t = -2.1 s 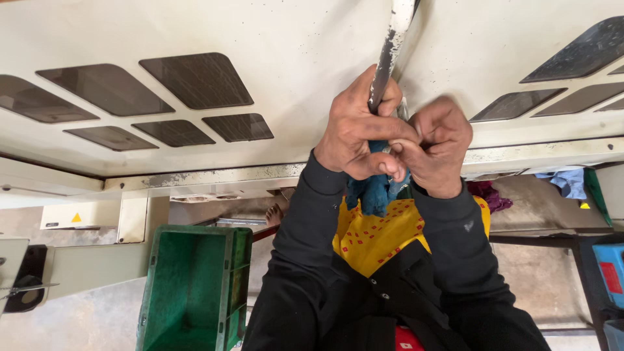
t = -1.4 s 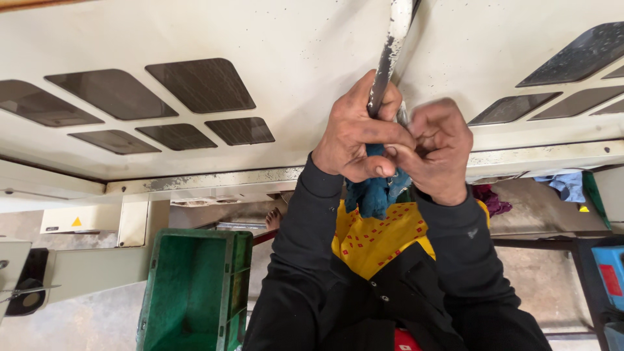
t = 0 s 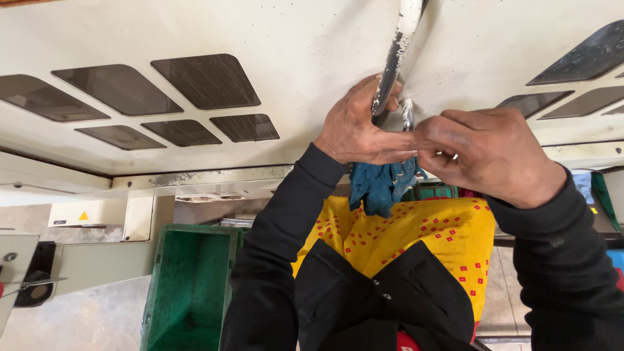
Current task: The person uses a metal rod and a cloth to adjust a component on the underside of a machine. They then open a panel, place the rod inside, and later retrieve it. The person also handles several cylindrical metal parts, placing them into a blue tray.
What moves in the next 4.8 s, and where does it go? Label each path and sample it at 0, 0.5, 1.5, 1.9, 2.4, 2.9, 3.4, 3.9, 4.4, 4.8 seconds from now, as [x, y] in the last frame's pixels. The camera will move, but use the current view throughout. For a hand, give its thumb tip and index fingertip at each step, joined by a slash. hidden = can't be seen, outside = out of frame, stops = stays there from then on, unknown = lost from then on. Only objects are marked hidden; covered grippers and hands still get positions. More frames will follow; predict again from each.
left hand: [423, 145]/[433, 137] [419, 147]/[430, 138] [418, 151]/[432, 141] [414, 147]/[429, 144] [419, 141]/[437, 145] [408, 149]/[430, 144] [413, 149]/[428, 147] [415, 159]/[427, 152] [400, 179]/[412, 168] [364, 179]/[380, 206]
right hand: [423, 157]/[427, 139] [424, 153]/[445, 150] [424, 158]/[440, 140] [426, 159]/[443, 143] [425, 151]/[453, 138] [426, 155]/[446, 142] [422, 152]/[446, 138] [409, 156]/[426, 139] [404, 165]/[436, 163] [390, 214]/[413, 182]

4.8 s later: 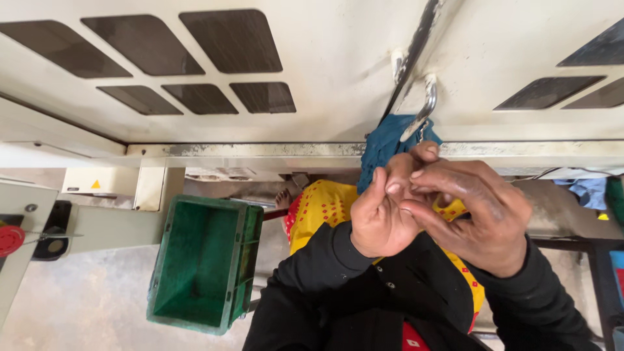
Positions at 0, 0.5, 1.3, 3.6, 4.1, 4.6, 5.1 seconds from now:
steel rod with stepped end: hidden hidden hidden hidden [441, 229] [470, 247] [468, 245]
steel rod with stepped end: hidden hidden hidden hidden [448, 233] [485, 252] [481, 252]
left hand: [375, 171]/[392, 198] [378, 181]/[384, 213] [431, 83]/[406, 30] [449, 119]/[452, 115] [432, 116]/[437, 111] [435, 110]/[443, 105] [433, 116]/[443, 113]
right hand: [403, 206]/[427, 173] [406, 204]/[427, 186] outside outside [445, 223]/[433, 208] [454, 249]/[446, 240] [451, 243]/[449, 234]

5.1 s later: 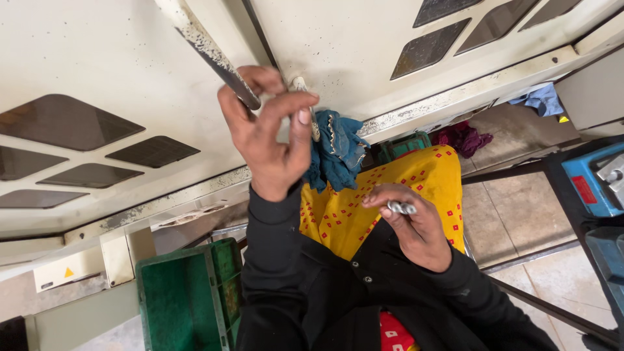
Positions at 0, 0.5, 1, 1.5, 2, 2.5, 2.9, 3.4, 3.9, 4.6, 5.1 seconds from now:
cream sliding machine door with long bent handle: [115, 122] [115, 122] [115, 122] [115, 122] [115, 122] [115, 122] [115, 122] [115, 122] [115, 122] [100, 95] [81, 103]
steel rod with stepped end: [395, 207] [333, 237] [320, 216] [221, 210] [173, 73] [163, 76] [167, 93] [174, 94] [186, 98] [182, 95] [187, 118]
steel rod with stepped end: [408, 210] [344, 253] [336, 214] [356, 164] [299, 109] [297, 103] [295, 102] [298, 104] [302, 109] [307, 105] [310, 100]
left hand: [301, 104]/[306, 98] [319, 210]/[337, 212] [330, 220]/[341, 207] [241, 181]/[260, 174] [210, 16]/outside [157, 39]/outside [150, 74]/outside [150, 82]/outside [120, 85]/outside [122, 82]/outside [120, 128]/[206, 2]
right hand: [381, 209]/[376, 202] [339, 259]/[325, 252] [334, 239]/[327, 217] [333, 165]/[332, 145] [264, 103]/[276, 98] [263, 101]/[270, 92] [263, 99]/[269, 90] [264, 102]/[275, 92] [268, 105]/[272, 96] [269, 110]/[283, 100] [278, 107]/[292, 100]

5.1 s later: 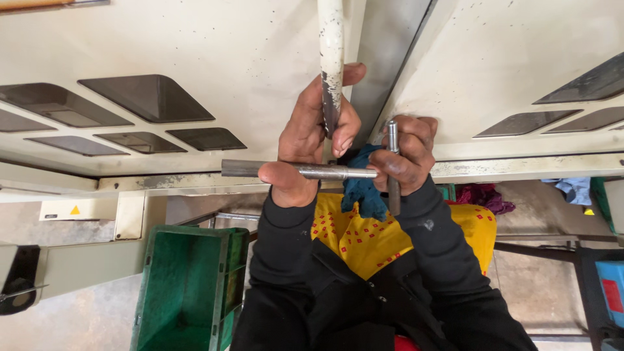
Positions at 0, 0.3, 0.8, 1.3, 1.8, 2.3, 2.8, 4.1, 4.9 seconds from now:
cream sliding machine door with long bent handle: [179, 98] [177, 95] [174, 94] [168, 94] [170, 92] [167, 93] [166, 88] [126, 91] [91, 87]
steel rod with stepped end: [298, 171] [292, 169] [294, 172] [292, 173] [292, 170] [289, 171] [292, 168] [241, 171] [215, 172]
left hand: [254, 177]/[342, 68] [244, 175]/[339, 66] [244, 181]/[322, 66] [238, 185]/[315, 66] [239, 183]/[317, 60] [235, 190]/[313, 63] [232, 191]/[305, 76] [189, 188]/[233, 77] [162, 189]/[191, 71]

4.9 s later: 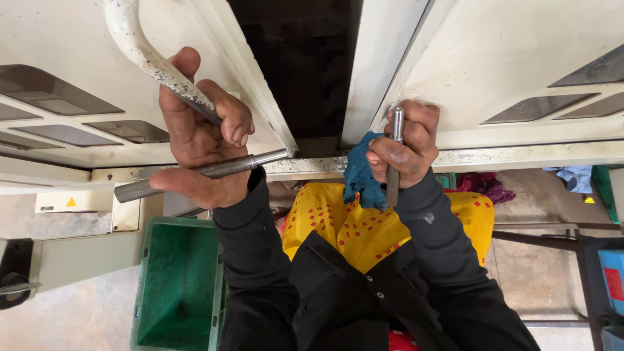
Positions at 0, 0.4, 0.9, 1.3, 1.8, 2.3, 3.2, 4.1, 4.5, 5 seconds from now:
cream sliding machine door with long bent handle: [86, 93] [90, 92] [93, 94] [89, 95] [73, 104] [62, 93] [56, 97] [65, 94] [64, 88] [61, 86]
left hand: [149, 193]/[173, 72] [152, 196]/[178, 71] [154, 194]/[177, 76] [153, 196]/[177, 77] [152, 190]/[172, 83] [145, 183]/[178, 65] [138, 193]/[174, 67] [142, 181]/[181, 65] [143, 181]/[180, 66] [146, 187]/[174, 65]

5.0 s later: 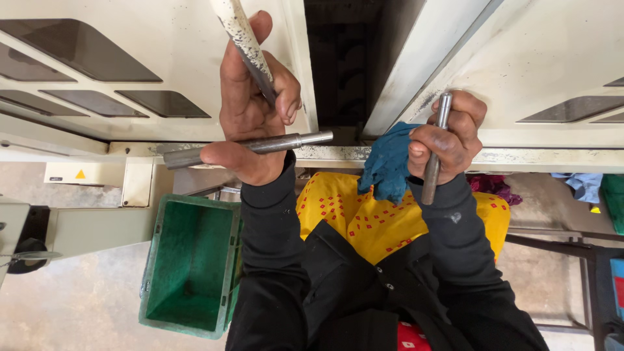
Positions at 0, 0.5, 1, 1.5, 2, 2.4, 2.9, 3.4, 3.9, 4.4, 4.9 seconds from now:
left hand: [199, 166]/[236, 40] [201, 165]/[241, 38] [204, 163]/[240, 36] [204, 164]/[243, 37] [201, 165]/[239, 37] [201, 165]/[239, 37] [202, 163]/[240, 35] [202, 166]/[239, 28] [201, 164]/[241, 39] [202, 166]/[242, 38] [201, 173]/[242, 30]

